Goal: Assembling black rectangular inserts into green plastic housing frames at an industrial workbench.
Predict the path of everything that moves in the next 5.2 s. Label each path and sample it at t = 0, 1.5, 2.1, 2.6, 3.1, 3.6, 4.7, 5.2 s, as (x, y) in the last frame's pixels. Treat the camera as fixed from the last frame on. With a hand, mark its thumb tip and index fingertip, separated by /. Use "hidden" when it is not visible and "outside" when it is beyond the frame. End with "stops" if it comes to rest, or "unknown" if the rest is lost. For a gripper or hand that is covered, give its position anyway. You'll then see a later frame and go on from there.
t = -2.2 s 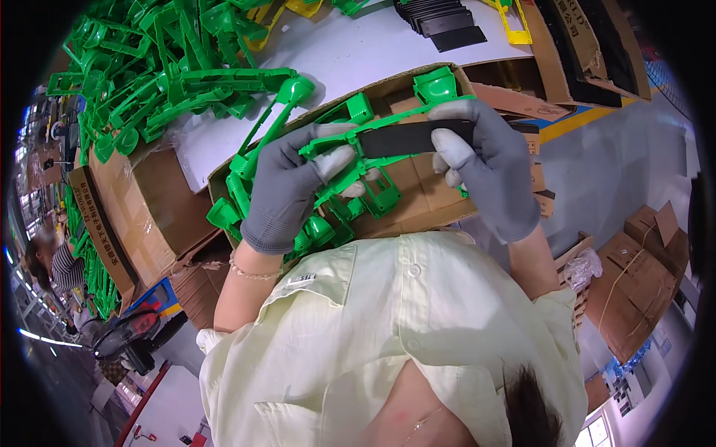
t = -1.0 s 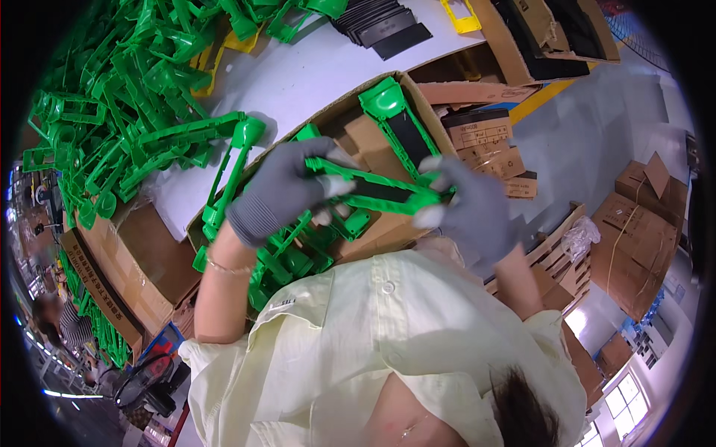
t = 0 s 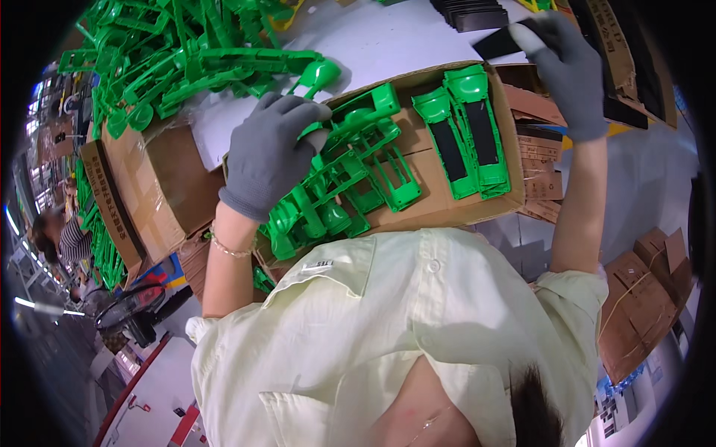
green plastic housing frame: (336, 121) (398, 124) (379, 143) (423, 128) (414, 116) (432, 131) (442, 148) (442, 137)
black rectangular insert: (503, 41) (456, 113) (469, 119) (445, 150) (476, 134) (456, 135) (444, 158) (444, 143)
left hand: (321, 137)/(325, 117) (285, 219)/(290, 204) (344, 153)/(356, 126) (408, 145)/(418, 112) (381, 130)/(391, 104) (389, 138)/(396, 119) (424, 133)/(416, 104) (310, 110)/(312, 95)
right hand: (515, 34)/(517, 23) (491, 125)/(492, 114) (506, 126)/(506, 117) (474, 135)/(468, 129) (499, 134)/(496, 123) (474, 135)/(478, 124) (507, 121)/(513, 107) (497, 27)/(498, 7)

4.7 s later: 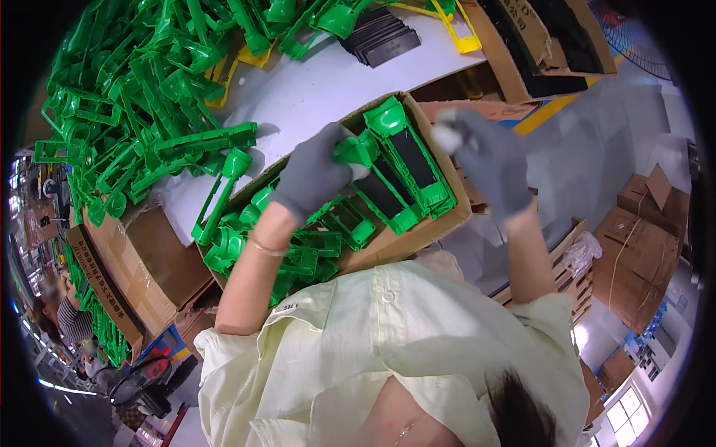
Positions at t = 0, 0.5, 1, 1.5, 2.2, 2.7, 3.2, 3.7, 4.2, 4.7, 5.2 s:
green plastic housing frame: hidden (307, 201) (309, 205) (314, 221) (339, 185) (355, 181) (357, 182) (370, 221) (382, 184) (371, 162) (371, 162)
green plastic housing frame: hidden hidden hidden hidden hidden hidden hidden hidden hidden (295, 175) (276, 190)
black rectangular insert: (380, 194) (367, 185) (367, 185) (367, 185) (367, 185) (367, 185) (367, 185) (367, 185) hidden hidden hidden
black rectangular insert: hidden (405, 46) (415, 28) (334, 261) (385, 186) (377, 176) (373, 180) (378, 224) (385, 189) (384, 176) (384, 176)
black rectangular insert: hidden hidden (405, 60) (405, 60) (405, 60) (405, 60) (405, 60) (405, 60) (405, 60) (416, 55) (435, 42)
left hand: (364, 172)/(353, 146) (257, 177)/(256, 163) (315, 193)/(308, 183) (307, 220)/(291, 195) (303, 195)/(312, 172) (327, 191)/(333, 175) (339, 193)/(338, 174) (352, 218)/(354, 203) (369, 167)/(355, 123) (275, 186)/(271, 167) (278, 202)/(270, 187)
right hand: (437, 138)/(441, 123) (417, 45)/(414, 24) (425, 51)/(425, 34) (359, 260)/(358, 248) (405, 180)/(405, 169) (388, 173)/(395, 158) (385, 180)/(396, 161) (406, 223)/(420, 216) (446, 116)/(444, 97) (435, 52)/(430, 36) (430, 83)/(426, 59)

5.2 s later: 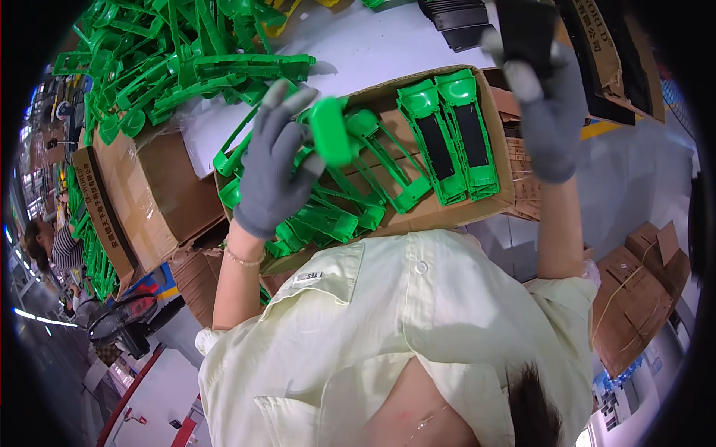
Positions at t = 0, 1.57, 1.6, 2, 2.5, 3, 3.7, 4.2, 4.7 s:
green plastic housing frame: (327, 132) (433, 139) (435, 139) (437, 180) (467, 150) (468, 125) stops
green plastic housing frame: hidden hidden hidden hidden hidden hidden (365, 168) (367, 182) (306, 171)
black rectangular insert: (526, 34) (459, 141) (460, 140) (452, 182) (482, 155) (478, 137) stops
black rectangular insert: hidden hidden hidden hidden hidden (469, 35) (518, 61) (451, 135) (435, 146)
left hand: (323, 146)/(318, 128) (392, 146)/(400, 131) (394, 146)/(402, 132) (412, 178)/(420, 161) (455, 136)/(446, 89) (390, 91)/(383, 61) (332, 154)/(351, 135) (321, 188)/(331, 163) (268, 184)/(282, 157)
right hand: (511, 68)/(509, 46) (469, 150)/(475, 148) (469, 147)/(473, 147) (472, 188)/(490, 174) (486, 189)/(498, 186) (466, 40)/(453, 22) (532, 55)/(536, 34) (495, 139)/(485, 116) (470, 147)/(460, 131)

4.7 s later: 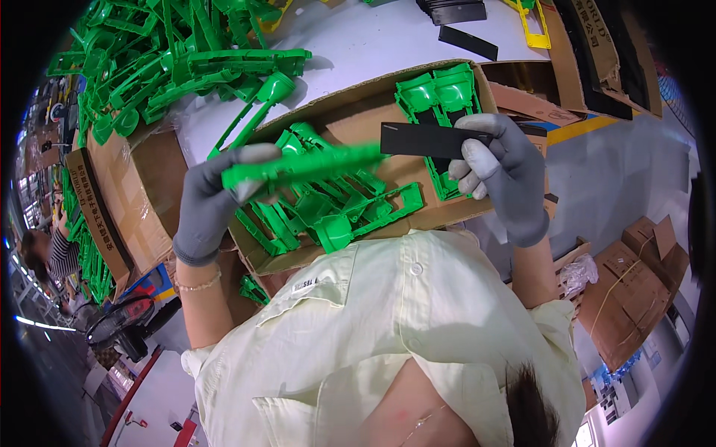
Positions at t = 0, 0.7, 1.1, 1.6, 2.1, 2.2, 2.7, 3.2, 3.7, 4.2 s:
green plastic housing frame: (302, 168) (406, 150) (408, 172) (411, 178) (435, 140) (437, 141) (431, 134) stops
green plastic housing frame: hidden hidden hidden hidden (377, 203) (377, 203) (372, 206) (329, 190) (396, 154) (404, 156)
black rectangular insert: (434, 141) (433, 153) (423, 175) (418, 183) (437, 146) (439, 149) (434, 139) stops
black rectangular insert: (468, 42) (468, 42) (468, 42) (468, 42) (468, 42) (468, 42) (460, 39) (496, 37) (425, 153) (420, 154)
left hand: (263, 181)/(276, 153) (370, 153)/(379, 139) (387, 172)/(391, 156) (400, 163)/(395, 145) (421, 121)/(417, 67) (424, 122)/(422, 62) (348, 199)/(349, 177) (280, 206)/(284, 189) (355, 167)/(364, 143) (378, 171)/(383, 148)
right hand: (470, 142)/(460, 125) (462, 152)/(459, 138) (470, 164)/(487, 140) (441, 200)/(454, 195) (465, 148)/(467, 127) (476, 138)/(475, 118) (455, 42)/(456, 27) (531, 54)/(526, 35) (454, 152)/(447, 135) (462, 145)/(477, 117)

